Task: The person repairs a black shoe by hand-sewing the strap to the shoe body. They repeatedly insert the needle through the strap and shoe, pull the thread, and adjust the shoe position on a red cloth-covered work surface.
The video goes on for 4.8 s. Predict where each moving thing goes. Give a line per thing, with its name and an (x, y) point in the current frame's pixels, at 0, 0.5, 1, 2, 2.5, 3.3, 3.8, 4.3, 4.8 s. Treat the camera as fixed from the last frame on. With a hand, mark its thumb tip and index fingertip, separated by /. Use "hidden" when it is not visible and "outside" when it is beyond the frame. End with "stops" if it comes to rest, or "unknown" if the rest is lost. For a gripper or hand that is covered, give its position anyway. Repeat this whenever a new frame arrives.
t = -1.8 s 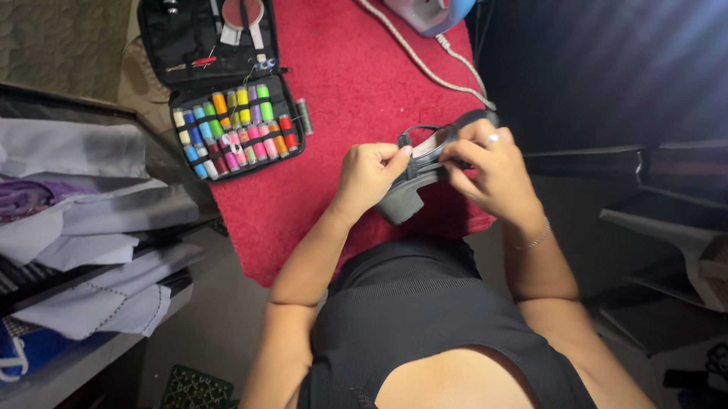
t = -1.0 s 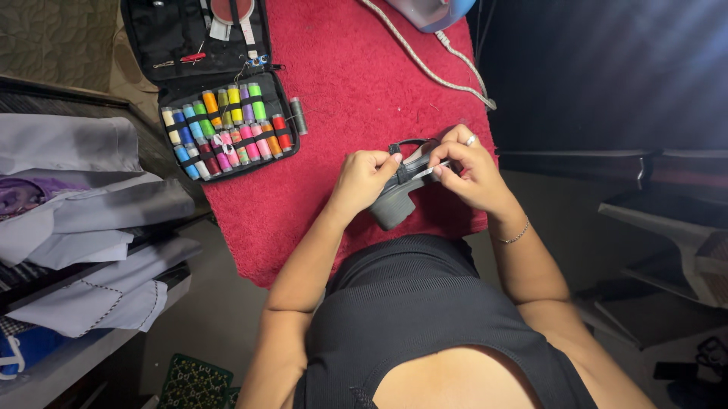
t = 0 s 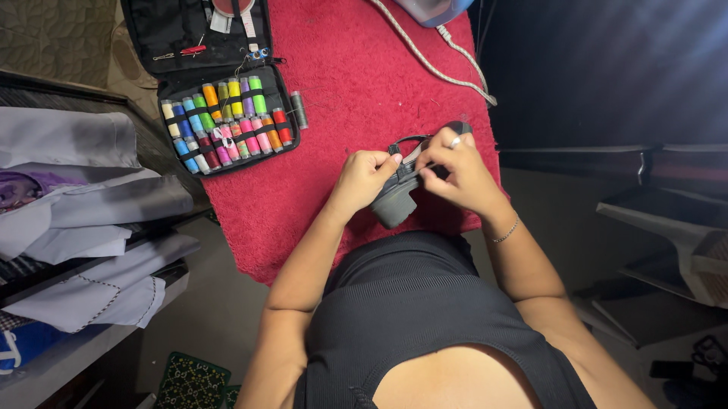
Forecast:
left hand: (397, 157)/(391, 172) (400, 159)/(393, 171) (401, 160)/(395, 174) (401, 164)/(395, 179) (397, 161)/(386, 182) (395, 161)/(381, 183) stops

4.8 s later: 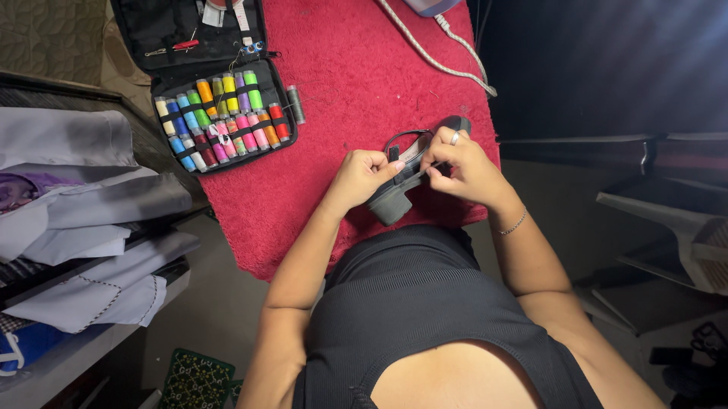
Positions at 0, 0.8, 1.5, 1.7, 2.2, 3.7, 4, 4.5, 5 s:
black strap shoe: (411, 174) (392, 168) (389, 172) (384, 180) (381, 173) (394, 159) (398, 166) (400, 150) (399, 154)
small silver scissors: (424, 170) (451, 107) (447, 117) (447, 117) (447, 117) (447, 117) (447, 117) (447, 117) hidden
left hand: (401, 164)/(379, 180) (368, 161)/(359, 181) (373, 161)/(363, 177) (373, 162)/(362, 178) (363, 176)/(371, 162) (373, 187)/(377, 176) (391, 197)/(406, 193) (376, 176)/(379, 175) (386, 164)/(379, 164)
right hand: (432, 177)/(427, 170) (455, 108)/(454, 106) (385, 160)/(386, 156) (389, 177)/(391, 170) (375, 139)/(379, 138) (401, 179)/(395, 152) (404, 146)/(390, 126) (417, 166)/(418, 156) (413, 133)/(414, 117)

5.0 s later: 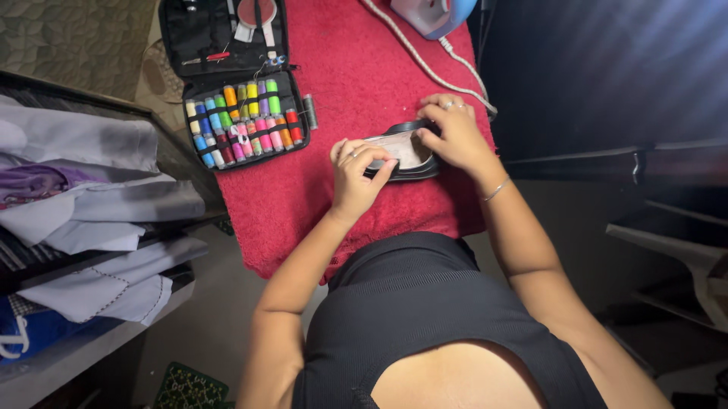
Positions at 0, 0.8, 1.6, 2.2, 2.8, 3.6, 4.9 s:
small silver scissors: hidden hidden hidden (443, 124) (448, 125) (429, 159) (427, 157)
left hand: (395, 161)/(388, 161) (401, 173)/(402, 151) (397, 161)/(399, 151) (400, 166)/(398, 149) (395, 176)/(399, 161) stops
right hand: (421, 134)/(421, 118) (424, 117)/(418, 88) (445, 97)/(441, 88) (442, 116)/(447, 112) (455, 135)/(455, 124) (439, 169)/(432, 160) (439, 168)/(433, 161)

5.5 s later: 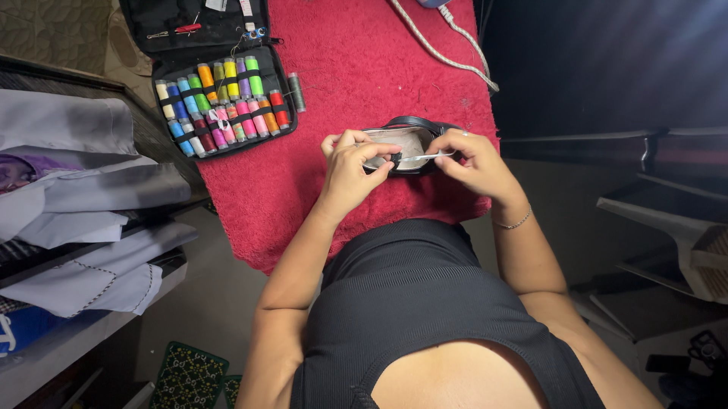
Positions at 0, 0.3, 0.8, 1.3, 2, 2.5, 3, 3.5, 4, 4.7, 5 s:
small silver scissors: (432, 156) (429, 156) (455, 108) stops
left hand: (392, 167)/(397, 150) (392, 166)/(396, 149) (395, 168)/(396, 152) (391, 154)/(391, 151) (397, 169)/(390, 165) (397, 169)/(392, 165) (397, 166)/(393, 161) (395, 170)/(397, 163) (397, 168)/(387, 164) (404, 178)/(395, 168) (401, 162)/(396, 150)
right hand: (438, 162)/(432, 156) (441, 162)/(433, 155) (460, 117)/(458, 108) (431, 138)/(434, 127) (416, 151)/(418, 158) (408, 155)/(413, 161) (410, 162)/(408, 158) (409, 165)/(406, 162) (408, 167)/(407, 161) (413, 165)/(414, 163) (407, 151)/(411, 144)

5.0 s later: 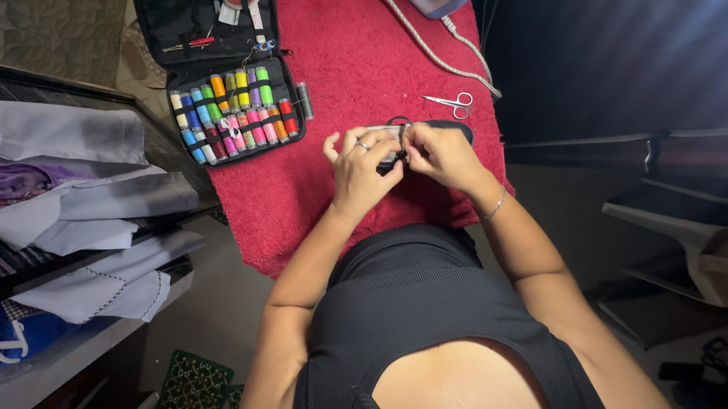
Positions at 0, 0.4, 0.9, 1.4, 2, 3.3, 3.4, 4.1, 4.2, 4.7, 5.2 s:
black strap shoe: (405, 144) (406, 135) (411, 134) (397, 149) (401, 176) (408, 168) stops
left hand: (402, 163)/(397, 151) (388, 162)/(382, 146) (380, 160)/(376, 140) (395, 184)/(376, 167) (382, 192)/(378, 176) (395, 179)/(391, 174) stops
right hand: (408, 152)/(412, 145) (409, 152)/(411, 148) (390, 157)/(395, 156) (400, 159)/(406, 151) (404, 181)/(414, 176) (411, 184)/(406, 171) (411, 187)/(408, 168) (410, 174)/(418, 166) (411, 177)/(416, 172) (408, 173)/(412, 165) (408, 183)/(405, 169)

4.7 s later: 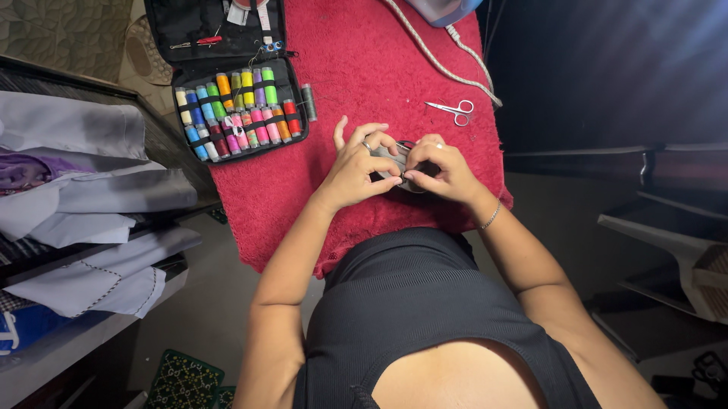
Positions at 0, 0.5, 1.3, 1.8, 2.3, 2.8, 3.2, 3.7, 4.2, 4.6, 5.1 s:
left hand: (399, 185)/(392, 181) (399, 181)/(395, 177) (395, 173)/(394, 167) (398, 184)/(386, 167) (391, 185)/(384, 172) (391, 193)/(387, 180) (382, 206)/(374, 181) (381, 195)/(374, 183) (396, 182)/(391, 180) (397, 178)/(392, 175) (396, 174)/(391, 169)
right hand: (409, 177)/(413, 168) (409, 186)/(407, 173) (406, 178)/(402, 165) (405, 183)/(399, 171) (408, 177)/(404, 166) (403, 187)/(398, 178) (407, 164)/(409, 155) (410, 180)/(407, 171) (420, 150)/(419, 146) (407, 164)/(409, 163) (409, 154)/(406, 154)

